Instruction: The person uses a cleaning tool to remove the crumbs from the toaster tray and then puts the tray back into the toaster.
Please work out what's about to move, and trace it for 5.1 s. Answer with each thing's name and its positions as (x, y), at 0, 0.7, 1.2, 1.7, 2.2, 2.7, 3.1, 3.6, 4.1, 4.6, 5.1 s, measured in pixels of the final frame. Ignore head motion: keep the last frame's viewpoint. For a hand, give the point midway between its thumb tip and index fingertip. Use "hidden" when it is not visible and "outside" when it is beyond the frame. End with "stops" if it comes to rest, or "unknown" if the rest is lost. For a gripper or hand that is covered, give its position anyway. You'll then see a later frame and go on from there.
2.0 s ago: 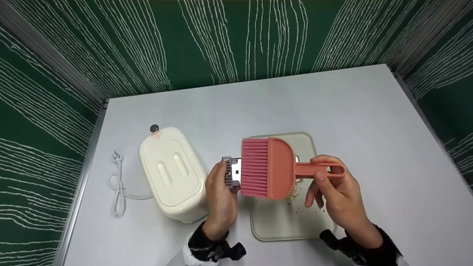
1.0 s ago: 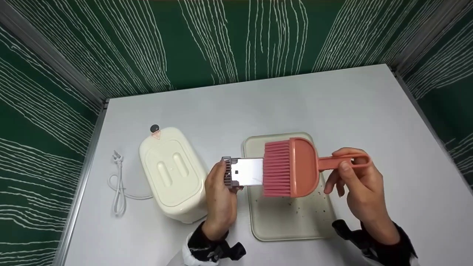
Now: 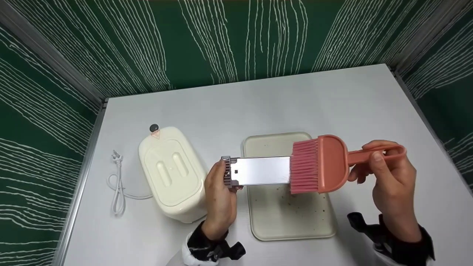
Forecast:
pink hand brush: (333, 163) (339, 171) (347, 175) (333, 162) (286, 164) (276, 168) (286, 167) (300, 165) (310, 163) (324, 161) (338, 159)
metal crumb tray with gray handle: (261, 171) (260, 170) (261, 169) (260, 169) (238, 170) (233, 171) (241, 172) (254, 171) (259, 171) stops
right hand: (377, 149) (383, 151) (392, 155) (382, 152) (332, 158) (318, 160) (327, 159) (341, 155) (353, 151) (369, 148) (384, 145)

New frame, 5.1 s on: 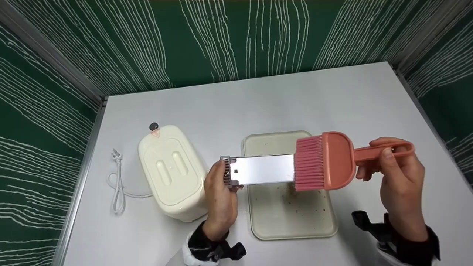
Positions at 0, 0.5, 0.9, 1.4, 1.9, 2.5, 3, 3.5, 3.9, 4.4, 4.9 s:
pink hand brush: (339, 159) (345, 170) (350, 167) (303, 165) (280, 167) (299, 165) (313, 163) (334, 160) (339, 162) (341, 171) (345, 178)
metal crumb tray with gray handle: (261, 169) (260, 169) (260, 168) (255, 170) (236, 170) (253, 170) (260, 170) stops
right hand: (386, 145) (392, 150) (399, 151) (351, 157) (325, 161) (343, 156) (359, 152) (382, 147) (388, 146) (389, 151) (389, 154)

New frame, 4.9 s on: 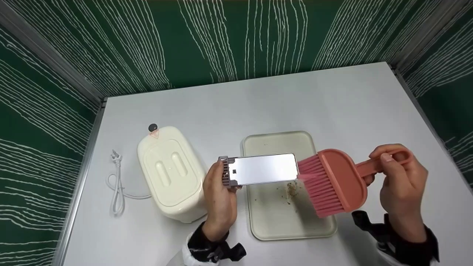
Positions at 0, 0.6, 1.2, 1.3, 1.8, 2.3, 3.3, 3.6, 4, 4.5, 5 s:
pink hand brush: (344, 178) (342, 174) (352, 150) (356, 148) (367, 137) (375, 141) (375, 156) (376, 158) stops
right hand: (387, 154) (376, 153) (390, 151) (393, 152) (396, 155) (398, 159) (387, 176) (386, 181) (388, 184) stops

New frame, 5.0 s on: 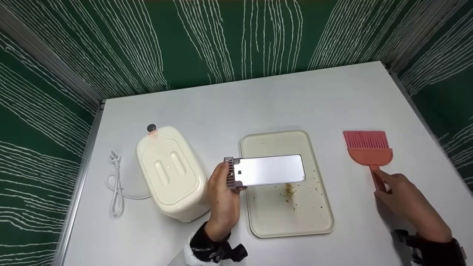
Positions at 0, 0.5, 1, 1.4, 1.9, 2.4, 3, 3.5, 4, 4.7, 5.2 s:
metal crumb tray with gray handle: (265, 171) (270, 167) (269, 164) (273, 160) (275, 159) (276, 162) (269, 168) (265, 177) (254, 194) (243, 215) (240, 234)
left hand: (242, 161) (244, 165) (247, 172) (258, 177) (270, 184) (278, 194) (269, 196) (237, 191) (198, 182) (186, 185) (182, 186)
right hand: (385, 179) (370, 165) (334, 168) (315, 174) (297, 180) (288, 190) (288, 193) (287, 202) (276, 217) (268, 237) (268, 253)

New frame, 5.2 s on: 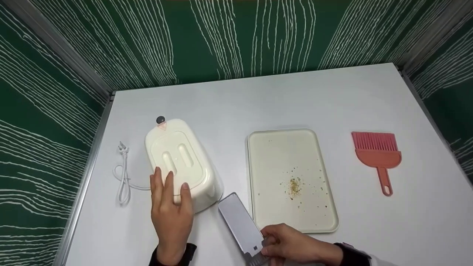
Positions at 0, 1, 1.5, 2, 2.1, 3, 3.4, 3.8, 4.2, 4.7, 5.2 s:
metal crumb tray with gray handle: (243, 229) (230, 236) (225, 235) (221, 234) (221, 234) (217, 230) (216, 229) (215, 227) (214, 224) (211, 220) (210, 218)
right hand: (270, 249) (256, 252) (252, 252) (249, 249) (248, 249) (239, 243) (236, 240) (233, 233) (231, 226) (228, 220) (225, 215)

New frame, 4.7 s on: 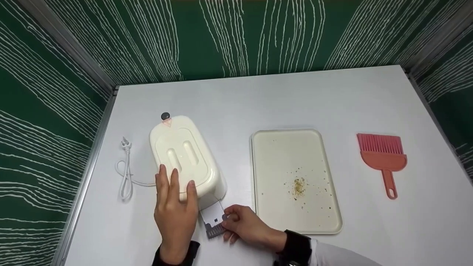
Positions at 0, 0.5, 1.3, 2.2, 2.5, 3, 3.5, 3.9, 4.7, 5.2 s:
metal crumb tray with gray handle: (214, 218) (213, 216) (211, 212) (211, 212) (210, 211) (210, 210) (210, 210) (211, 209) (208, 207) hidden
right hand: (231, 218) (228, 214) (227, 212) (228, 209) (228, 207) (228, 206) stops

